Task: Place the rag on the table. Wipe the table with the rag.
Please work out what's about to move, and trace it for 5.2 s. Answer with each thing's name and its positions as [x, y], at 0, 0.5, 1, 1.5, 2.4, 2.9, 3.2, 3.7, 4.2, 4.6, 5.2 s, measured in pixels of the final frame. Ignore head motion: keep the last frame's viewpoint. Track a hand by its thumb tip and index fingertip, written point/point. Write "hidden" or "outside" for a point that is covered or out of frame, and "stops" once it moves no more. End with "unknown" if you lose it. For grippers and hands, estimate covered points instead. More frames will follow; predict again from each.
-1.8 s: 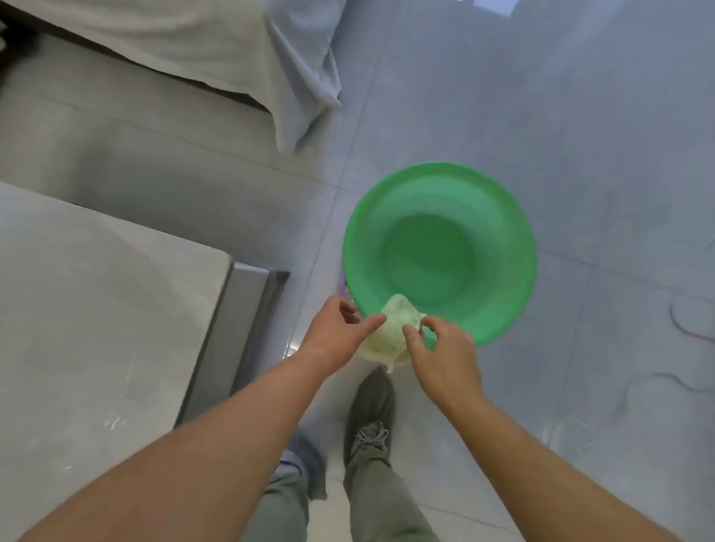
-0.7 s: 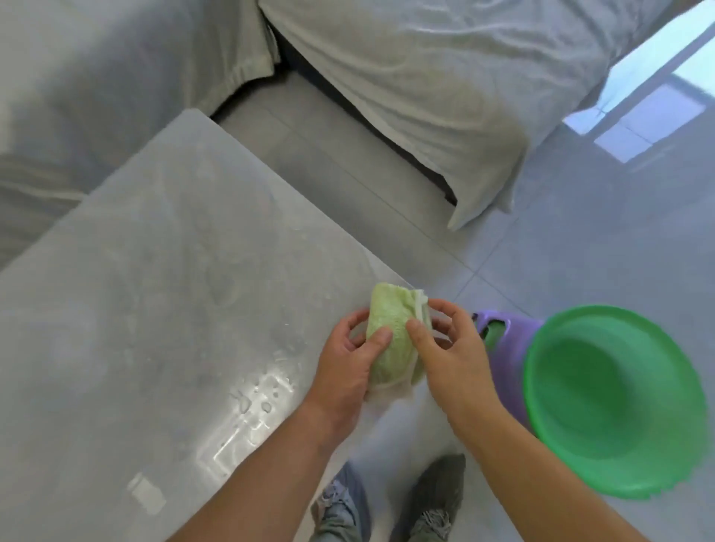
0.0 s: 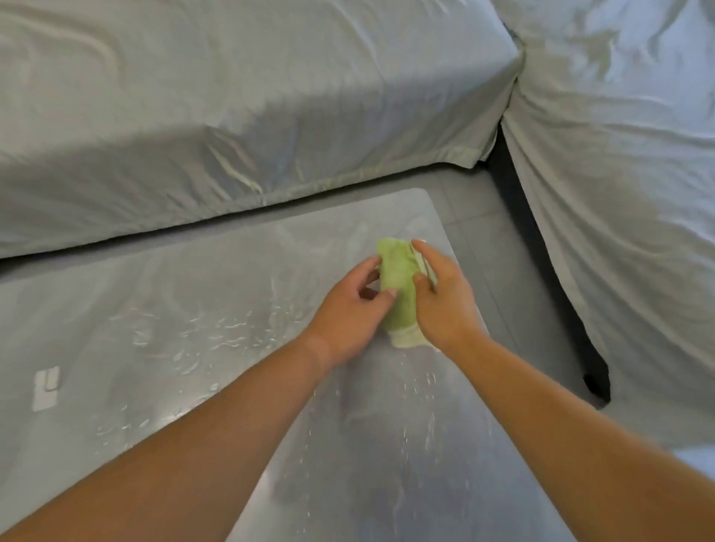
light green rag: [402, 288] [407, 233] [393, 208] [348, 211] [361, 261] [418, 229] [352, 271] [350, 242] [382, 252] [396, 276] [438, 327]
left hand: [397, 287]/[388, 254] [321, 316]/[283, 260] [320, 313]/[282, 260] [318, 313]/[280, 259] [317, 313]/[280, 260] [324, 317]/[280, 261] [322, 329]/[275, 271] [320, 350]/[267, 282] [323, 405]/[274, 331] [323, 405]/[275, 332] [325, 405]/[293, 337]
right hand: [421, 272]/[414, 239] [389, 256]/[392, 221] [380, 226]/[383, 194] [347, 235]/[344, 197] [368, 288]/[356, 256] [411, 250]/[416, 217] [355, 299]/[347, 264] [361, 265]/[346, 235] [379, 272]/[380, 239] [391, 299]/[393, 262] [429, 352]/[436, 312]

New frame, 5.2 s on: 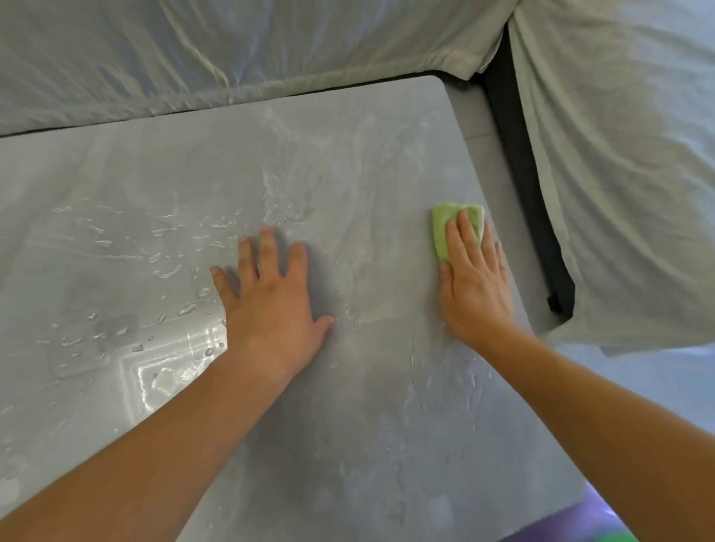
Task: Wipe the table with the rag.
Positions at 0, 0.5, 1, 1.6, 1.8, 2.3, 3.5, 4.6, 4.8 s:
light green rag: [457, 231] [457, 291] [366, 221] [367, 254] [353, 308] [442, 274] [479, 361] [447, 431] [452, 447]
left hand: [335, 310]/[296, 238] [345, 321]/[322, 255] [337, 353]/[273, 268] [340, 376]/[273, 271] [330, 389]/[272, 272] [341, 394]/[304, 319] [353, 414]/[312, 339] [355, 515]/[323, 427] outside/[343, 458]
right hand: [445, 257]/[455, 216] [457, 327]/[453, 284] [386, 251]/[363, 215] [375, 298]/[360, 252] [384, 338]/[354, 303] [448, 312]/[436, 267] [480, 397]/[472, 355] [440, 473]/[442, 426] [469, 491]/[451, 449]

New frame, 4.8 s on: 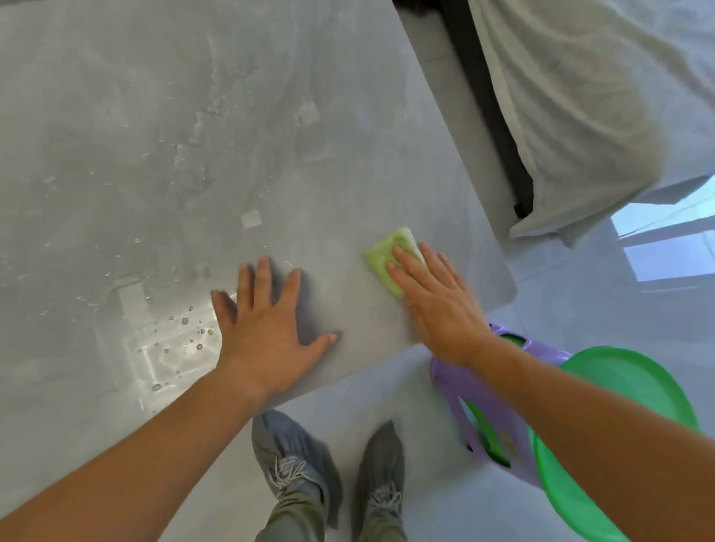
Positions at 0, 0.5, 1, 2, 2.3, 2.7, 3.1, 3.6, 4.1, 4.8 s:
light green rag: [394, 260] [478, 235] [330, 233] [252, 185] [260, 135] [256, 122] [233, 127] [244, 33] outside outside
left hand: [337, 328]/[295, 264] [331, 339]/[293, 270] [226, 297]/[198, 259] [172, 223]/[156, 184] [171, 182]/[155, 144] [179, 168]/[158, 131] [152, 112]/[131, 83] [139, 79]/[124, 53] [138, 84]/[127, 58] [117, 99]/[93, 83]
right hand: [412, 297]/[393, 261] [474, 264]/[471, 228] [338, 274]/[329, 230] [261, 227]/[248, 187] [273, 173]/[256, 134] [279, 152]/[255, 124] [272, 154]/[236, 128] [269, 67]/[242, 40] [222, 13]/outside [193, 25]/outside

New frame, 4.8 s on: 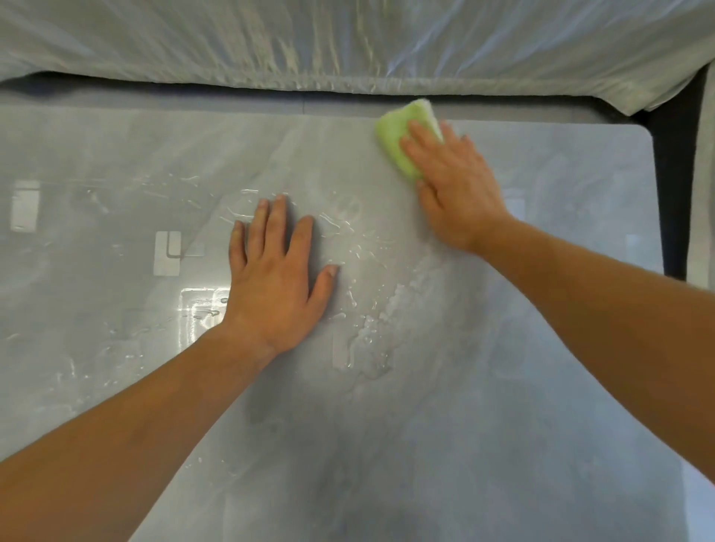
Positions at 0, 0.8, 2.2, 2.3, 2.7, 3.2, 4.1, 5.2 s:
light green rag: [409, 136] [418, 231] [414, 342] [386, 373] [403, 398] [352, 500] outside [261, 474]
left hand: [330, 264]/[306, 222] [318, 293]/[300, 240] [269, 461]/[256, 394] [270, 474]/[255, 407] [268, 477]/[252, 414] [226, 541]/[209, 478] outside/[158, 536] [199, 479]/[174, 422]
right hand: [427, 183]/[406, 142] [433, 276]/[415, 233] [407, 391]/[410, 339] [369, 420]/[377, 371] [391, 443]/[396, 394] outside/[346, 500] outside [296, 525]/[259, 479]

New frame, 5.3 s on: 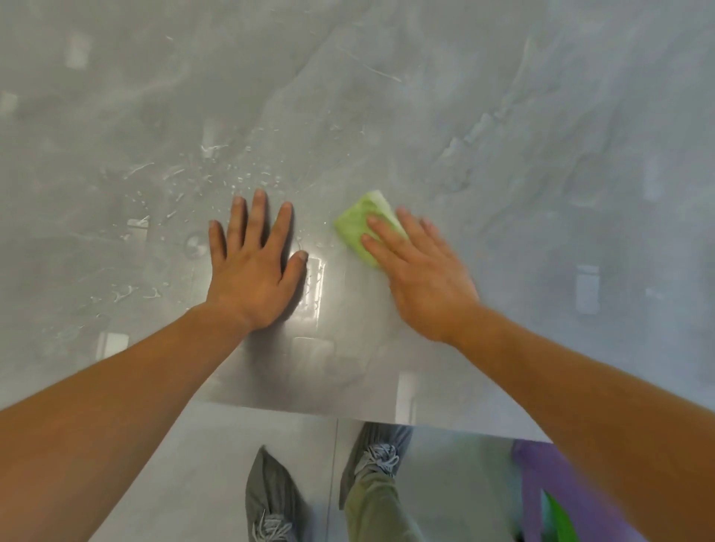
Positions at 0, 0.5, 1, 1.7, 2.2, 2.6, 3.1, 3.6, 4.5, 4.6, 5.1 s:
light green rag: [370, 227] [381, 187] [399, 129] [407, 55] [383, 34] outside outside outside [393, 40] [369, 63] [315, 164]
left hand: [300, 249]/[283, 202] [303, 249]/[285, 204] [300, 130]/[292, 87] [315, 76]/[315, 44] [311, 75]/[314, 47] [307, 74]/[315, 53] [308, 73]/[315, 53] [289, 75]/[273, 36] [275, 135]/[273, 108] [270, 145]/[264, 113] [243, 199]/[236, 166]
right hand: [402, 270]/[372, 232] [411, 234]/[384, 193] [406, 169]/[398, 133] [399, 100]/[402, 60] [383, 79]/[379, 37] [379, 29]/outside [369, 30]/outside [374, 20]/outside [395, 75]/[392, 39] [373, 111]/[364, 62] [339, 209]/[315, 166]

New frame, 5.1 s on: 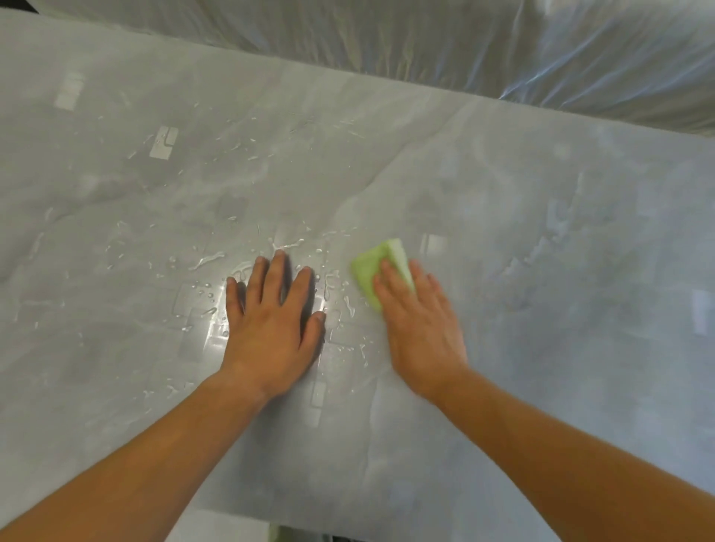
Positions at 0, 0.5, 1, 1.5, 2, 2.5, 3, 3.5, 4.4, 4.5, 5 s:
light green rag: [382, 273] [369, 322] [318, 416] [299, 441] [287, 409] [286, 380] [355, 285] [367, 224] [389, 146] [423, 102] [382, 76]
left hand: [316, 309]/[307, 270] [308, 346]/[300, 302] [264, 416]/[268, 363] [235, 428]/[250, 372] [227, 387]/[233, 333] [213, 366]/[228, 330] [265, 255]/[256, 210] [260, 248]/[259, 210] [301, 148]/[292, 107] stops
right hand: [402, 318]/[382, 275] [393, 368]/[369, 325] [339, 465]/[317, 423] [305, 494]/[297, 447] [302, 456]/[287, 411] [299, 427]/[285, 383] [364, 329]/[355, 288] [376, 267]/[366, 229] [399, 182]/[387, 149] [417, 138]/[419, 102] [374, 113]/[376, 73]

